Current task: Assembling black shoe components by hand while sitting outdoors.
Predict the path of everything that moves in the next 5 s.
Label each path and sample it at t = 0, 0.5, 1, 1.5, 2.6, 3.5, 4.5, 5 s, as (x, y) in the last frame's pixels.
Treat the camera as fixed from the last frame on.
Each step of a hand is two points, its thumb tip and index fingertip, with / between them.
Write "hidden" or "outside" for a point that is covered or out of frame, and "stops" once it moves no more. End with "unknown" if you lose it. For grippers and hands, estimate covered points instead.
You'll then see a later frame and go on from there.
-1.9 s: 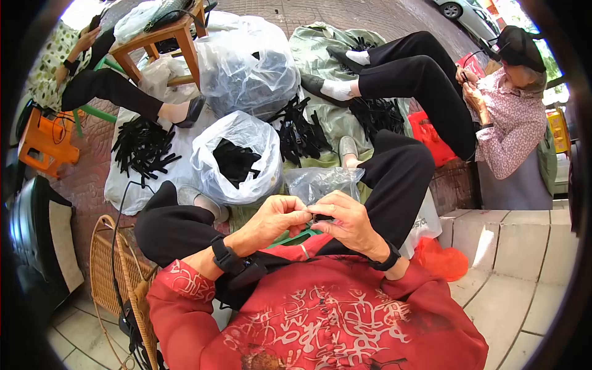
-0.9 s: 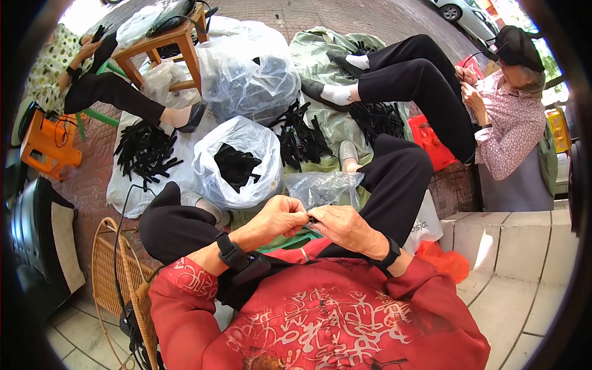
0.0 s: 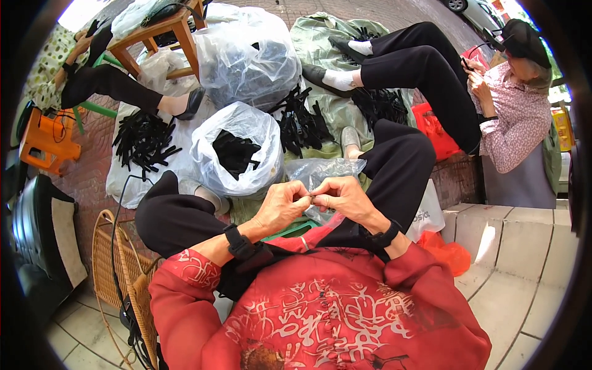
black shoe strap: (311, 195) (311, 190) (309, 198) (316, 197) (315, 203) (308, 173) (307, 187) (302, 187)
small metal buckle: (315, 197) (317, 192) (312, 198) (317, 197) (321, 197) (318, 184) stops
left hand: (309, 199)/(306, 203) (303, 181)/(306, 190) (308, 192)/(316, 191) (312, 196)/(315, 195) (314, 196)/(317, 198) (313, 191)/(321, 179) (310, 182)/(318, 183) (315, 196)/(317, 184)
right hand: (317, 199)/(313, 197) (323, 194)/(319, 187) (321, 194)/(321, 193) (323, 194)/(325, 192) (322, 184)/(328, 169) (334, 174)/(321, 178) (324, 180)/(320, 187) (324, 179)/(322, 185)

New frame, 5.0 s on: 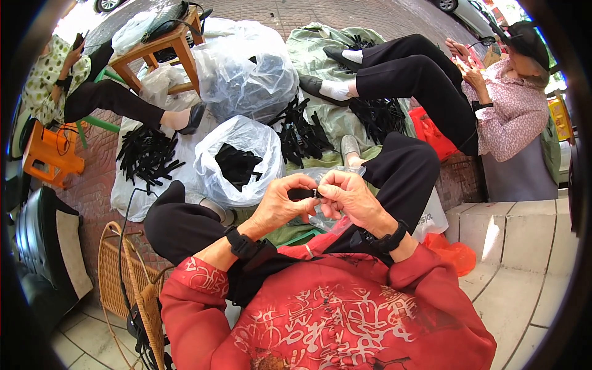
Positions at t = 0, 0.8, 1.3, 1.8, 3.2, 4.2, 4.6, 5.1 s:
black shoe strap: (303, 194) (306, 199) (308, 198) (307, 199) (319, 187) (325, 193) (326, 192) (321, 195)
left hand: (316, 203)/(318, 191) (320, 205)/(319, 199) (321, 203)/(319, 189) (318, 207)/(320, 196) (315, 201)/(313, 194) (312, 201)/(319, 204) (314, 205)/(316, 211) (314, 197)/(316, 206)
right hand: (324, 186)/(323, 191) (322, 192)/(324, 195) (330, 195)/(328, 194) (331, 196)/(327, 195) (326, 187)/(324, 190) (337, 189)/(330, 182) (336, 187)/(335, 195) (327, 189)/(325, 196)

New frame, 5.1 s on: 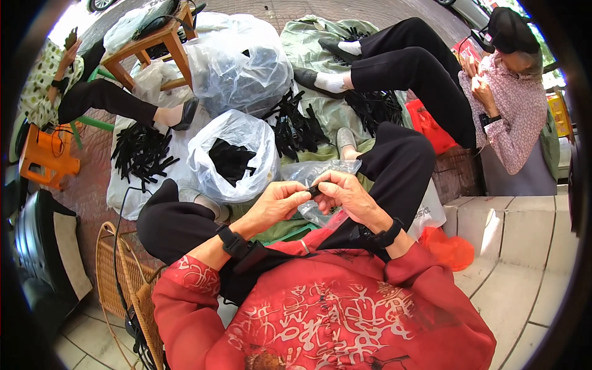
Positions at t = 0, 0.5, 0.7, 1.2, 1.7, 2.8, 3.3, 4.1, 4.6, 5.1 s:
black shoe strap: (314, 191) (314, 191) (308, 197) (301, 139) hidden hidden hidden hidden hidden hidden
small metal buckle: (310, 191) (309, 165) (309, 155) (308, 139) hidden hidden hidden hidden hidden hidden
black shoe strap: hidden hidden hidden hidden hidden hidden (229, 174) (253, 179) (267, 185) (278, 183)
left hand: (307, 193)/(309, 202) (303, 198)/(297, 208) (303, 199)/(298, 209) (273, 179)/(276, 182) (259, 184)/(260, 187) (245, 176)/(243, 175) (230, 165)/(227, 162) (250, 154)/(257, 160) (264, 154)/(275, 162) (277, 160)/(279, 163)
right hand: (320, 185)/(318, 191) (308, 195)/(314, 190) (312, 194)/(318, 194) (314, 136)/(317, 137) (310, 133)/(307, 138) (313, 211)/(307, 203) (312, 203)/(315, 203) (327, 196)/(326, 195) (321, 180)/(315, 177) (311, 176)/(304, 173)

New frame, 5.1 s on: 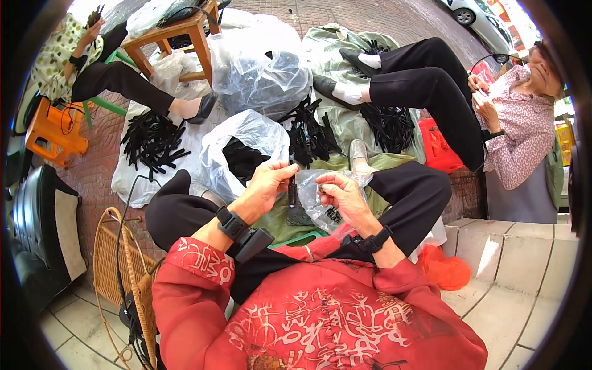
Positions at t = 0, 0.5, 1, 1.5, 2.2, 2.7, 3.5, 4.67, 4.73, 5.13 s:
black shoe strap: (292, 188) (304, 177) (320, 188) (301, 184) (291, 190) (294, 188) (296, 188) (307, 197) stops
small metal buckle: (320, 189) (326, 184) (332, 178) (338, 172) (319, 178) hidden hidden (340, 177) stops
left hand: (293, 166)/(295, 169) (295, 169)/(294, 166) (315, 195)/(321, 184) (303, 184)/(309, 178) (295, 183)/(296, 180) (297, 182)/(295, 180) (298, 185)/(296, 182) (312, 193)/(317, 188) stops
right hand: (324, 184)/(318, 181) (333, 183)/(327, 180) (336, 183)/(330, 180) (347, 174)/(340, 165) (329, 180)/(323, 173) (331, 178)/(324, 174) (335, 178)/(330, 169) (347, 180)/(342, 168) stops

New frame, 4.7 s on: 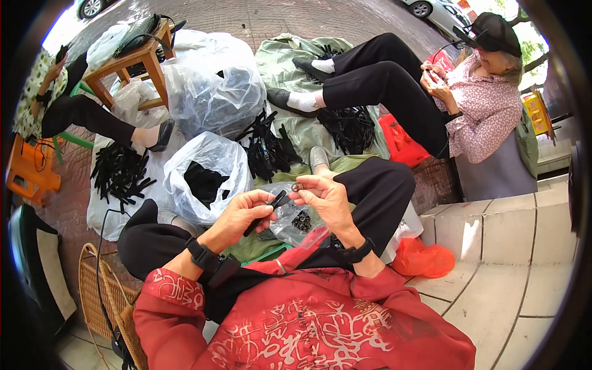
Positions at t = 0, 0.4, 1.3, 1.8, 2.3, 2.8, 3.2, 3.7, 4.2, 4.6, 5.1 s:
black shoe strap: (266, 211) (269, 208) (269, 213) (270, 216) (269, 217) (261, 223) (263, 220) (264, 218) (274, 211) (276, 215) (278, 215)
small metal buckle: (296, 187) (294, 189) (289, 199) (285, 207) (282, 209) (272, 216) (272, 213) (270, 215) (276, 208) (280, 210) (288, 207)
left hand: (270, 206)/(275, 202) (272, 206)/(278, 202) (274, 210)/(280, 206) (274, 212)/(279, 209) (273, 213)/(276, 211) (262, 220)/(262, 217) (267, 215)/(266, 211) (263, 218)/(263, 225) (272, 209)/(271, 220) (273, 213)/(277, 221) (270, 214)/(279, 216)
right hand: (302, 190)/(297, 179) (302, 192)/(295, 181) (294, 201)/(286, 193) (294, 205)/(284, 197) (291, 209)/(282, 198) (277, 218)/(268, 211) (276, 215)/(269, 209) (276, 219)/(269, 211) (283, 216)/(274, 201) (289, 216)/(282, 201) (295, 211)/(287, 197)

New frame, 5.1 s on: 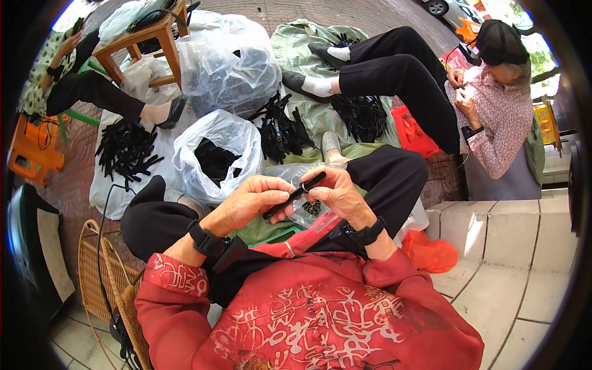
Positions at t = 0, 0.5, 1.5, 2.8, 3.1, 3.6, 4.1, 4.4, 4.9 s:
black shoe strap: (294, 195) (300, 192) (297, 196) (307, 195) (298, 200) (297, 198) (297, 196) (297, 196) (305, 190)
left hand: (287, 194)/(295, 197) (291, 193)/(289, 203) (294, 196)/(286, 204) (293, 200)/(294, 203) (291, 202)/(287, 208) (287, 202)/(287, 207) (287, 198)/(288, 202) (289, 200)/(290, 203) (291, 197)/(292, 200)
right hand: (311, 193)/(304, 178) (308, 197)/(302, 182) (299, 199)/(298, 191) (304, 202)/(300, 190) (300, 206)/(295, 195) (295, 210)/(292, 202) (294, 204)/(288, 193) (294, 203)/(288, 192) (304, 198)/(297, 187)

